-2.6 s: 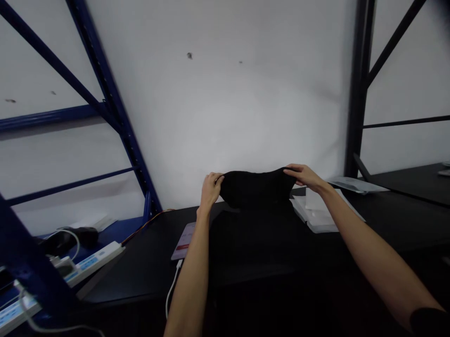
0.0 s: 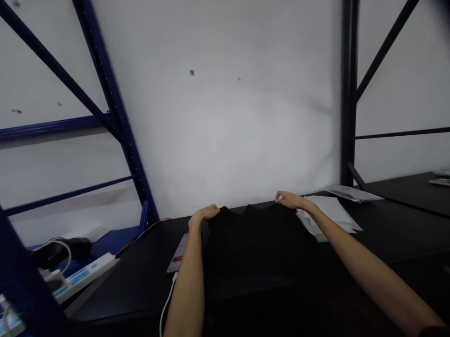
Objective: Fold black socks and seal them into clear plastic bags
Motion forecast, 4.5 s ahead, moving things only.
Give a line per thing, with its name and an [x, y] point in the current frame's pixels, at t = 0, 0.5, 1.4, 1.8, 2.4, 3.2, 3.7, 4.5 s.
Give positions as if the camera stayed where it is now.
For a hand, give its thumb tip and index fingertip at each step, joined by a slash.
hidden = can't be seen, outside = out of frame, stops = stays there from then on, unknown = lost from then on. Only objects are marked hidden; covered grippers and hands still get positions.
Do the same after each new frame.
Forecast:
black fabric sock: [250, 221] [251, 224] [256, 223] [254, 220] [260, 214] [263, 218] [263, 218] [259, 218]
left hand: [221, 214]/[219, 215] [230, 218]/[230, 210] [254, 218]/[251, 212] [251, 217]/[250, 211] [250, 219]/[250, 205] [243, 224]/[251, 220] [249, 234]/[251, 222] [231, 224]/[231, 223]
right hand: [275, 203]/[277, 203] [273, 223]/[272, 219] [256, 222]/[254, 211] [257, 219]/[253, 212] [276, 209]/[275, 207] [284, 220]/[278, 217] [286, 225]/[285, 219] [284, 209]/[285, 208]

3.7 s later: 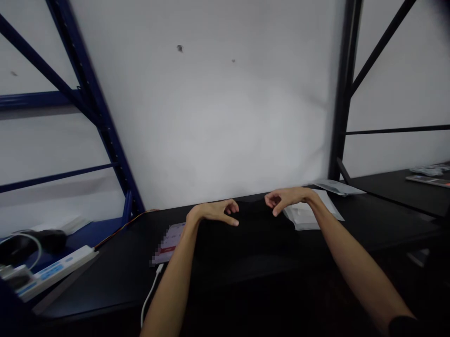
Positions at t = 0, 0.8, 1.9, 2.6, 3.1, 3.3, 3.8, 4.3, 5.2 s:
black fabric sock: [252, 211] [248, 211] [241, 214] [248, 208] [259, 207] [263, 211] [252, 208] [246, 203] [260, 210]
left hand: [237, 226]/[239, 214] [219, 217]/[219, 216] [207, 218]/[203, 215] [228, 192]/[227, 193] [261, 205]/[263, 206] [265, 215]/[271, 215] [246, 206]/[234, 213] [242, 200]/[234, 199] [265, 224]/[265, 213]
right hand: [274, 218]/[273, 211] [273, 202]/[274, 201] [235, 221]/[228, 207] [236, 216]/[233, 217] [252, 192]/[252, 199] [258, 204]/[256, 199] [255, 200]/[254, 201] [253, 209]/[246, 210] [292, 202]/[298, 199]

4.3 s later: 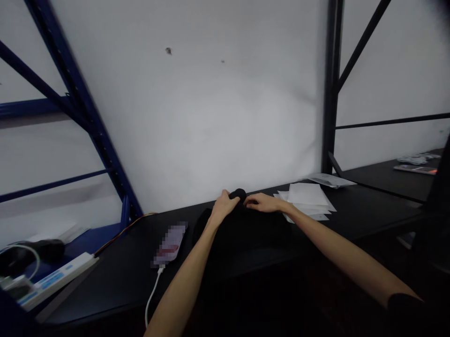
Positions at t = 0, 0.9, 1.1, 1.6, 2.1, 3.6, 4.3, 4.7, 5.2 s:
black fabric sock: [243, 200] [256, 207] [256, 207] [253, 208] [253, 208] [251, 201] [249, 201] [253, 186] [250, 197]
clear plastic bag: [309, 195] [308, 198] [307, 199] [241, 190] [238, 195] [234, 198] [239, 196] [233, 190] [233, 203]
left hand: [238, 198]/[231, 197] [261, 219]/[261, 209] [257, 206]/[257, 201] [243, 190]/[241, 183] [231, 193]/[234, 191] [230, 197]/[232, 195] [232, 198]/[234, 195] [227, 194]/[229, 190] [233, 197]/[233, 192]
right hand: [249, 206]/[243, 207] [286, 197]/[293, 193] [293, 198]/[294, 195] [251, 188]/[249, 187] [247, 195]/[243, 193] [252, 195]/[257, 202] [245, 204]/[247, 203] [257, 187]/[256, 183] [252, 199]/[251, 196]

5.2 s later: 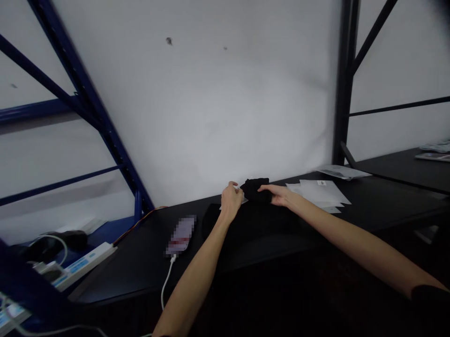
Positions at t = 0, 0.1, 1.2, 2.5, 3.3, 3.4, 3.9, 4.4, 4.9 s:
black fabric sock: [256, 190] [256, 191] [258, 192] [255, 198] [246, 198] [246, 199] [240, 199] [246, 193] [250, 187]
clear plastic bag: [239, 196] [239, 197] [246, 199] [252, 198] [245, 197] [245, 198] [238, 196] [244, 191] [249, 185]
left hand: [239, 190]/[239, 185] [238, 189]/[238, 184] [256, 191]/[258, 184] [248, 193]/[254, 185] [248, 204]/[250, 204] [256, 205]/[253, 202] [258, 194]/[257, 195] [252, 195]/[253, 195] [238, 191]/[238, 190]
right hand: [258, 192]/[258, 189] [258, 193]/[258, 190] [255, 190]/[255, 185] [271, 188]/[269, 185] [266, 192]/[262, 193] [266, 193]/[262, 193] [261, 192]/[260, 193] [267, 183]/[268, 185] [274, 180]/[272, 177]

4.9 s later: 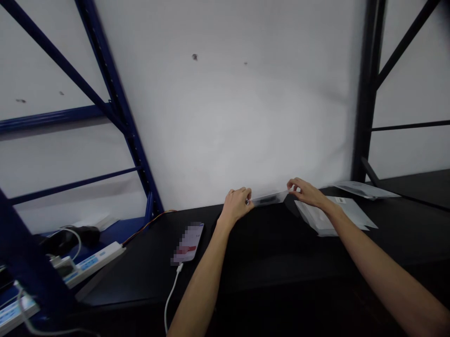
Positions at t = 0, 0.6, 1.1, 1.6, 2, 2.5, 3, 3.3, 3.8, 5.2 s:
black fabric sock: [267, 198] [258, 194] [263, 199] [264, 199] [271, 197] stops
clear plastic bag: [267, 198] [257, 193] [262, 199] [263, 199] [271, 197] stops
black fabric sock: [260, 221] [260, 221] [260, 221] [260, 221] [259, 215] [265, 213] [262, 216] [265, 222] [266, 236] [262, 226]
left hand: [250, 201]/[251, 200] [253, 205]/[250, 195] [264, 236]/[260, 219] [244, 213]/[248, 206] [241, 211]/[248, 202] [248, 215]/[250, 204] [245, 229]/[248, 220] [251, 231]/[250, 224] [226, 267]/[228, 252] [214, 230]/[214, 231]
right hand: [288, 193]/[287, 189] [273, 189]/[260, 186] [267, 203]/[262, 198] [271, 207]/[268, 206] [274, 208]/[272, 205] [278, 207]/[272, 201] [281, 216]/[272, 212] [280, 219]/[276, 216] [313, 252]/[305, 241] [305, 217]/[300, 216]

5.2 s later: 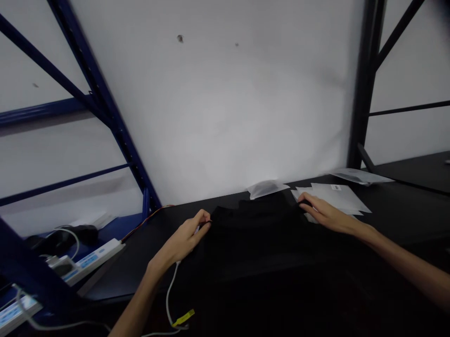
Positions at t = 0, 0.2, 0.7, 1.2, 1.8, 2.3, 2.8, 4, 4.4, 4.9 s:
black fabric sock: [255, 218] [250, 215] [247, 211] [238, 219] [246, 208] [265, 216] [253, 209] [245, 203] [256, 203] [281, 208]
left hand: [211, 223]/[211, 225] [210, 210]/[210, 212] [215, 212]/[209, 215] [217, 216]/[206, 223] [246, 198]/[240, 202] [269, 226]/[265, 215] [245, 206]/[246, 208] [238, 200]/[235, 207] [257, 196]/[249, 203] [293, 211]/[281, 213]
right hand: [302, 206]/[297, 205] [291, 196]/[291, 196] [281, 196]/[279, 191] [239, 232]/[231, 221] [255, 216]/[248, 217] [266, 210]/[260, 210] [266, 218]/[261, 219] [257, 211]/[252, 212] [263, 217]/[260, 220] [300, 184]/[308, 184]

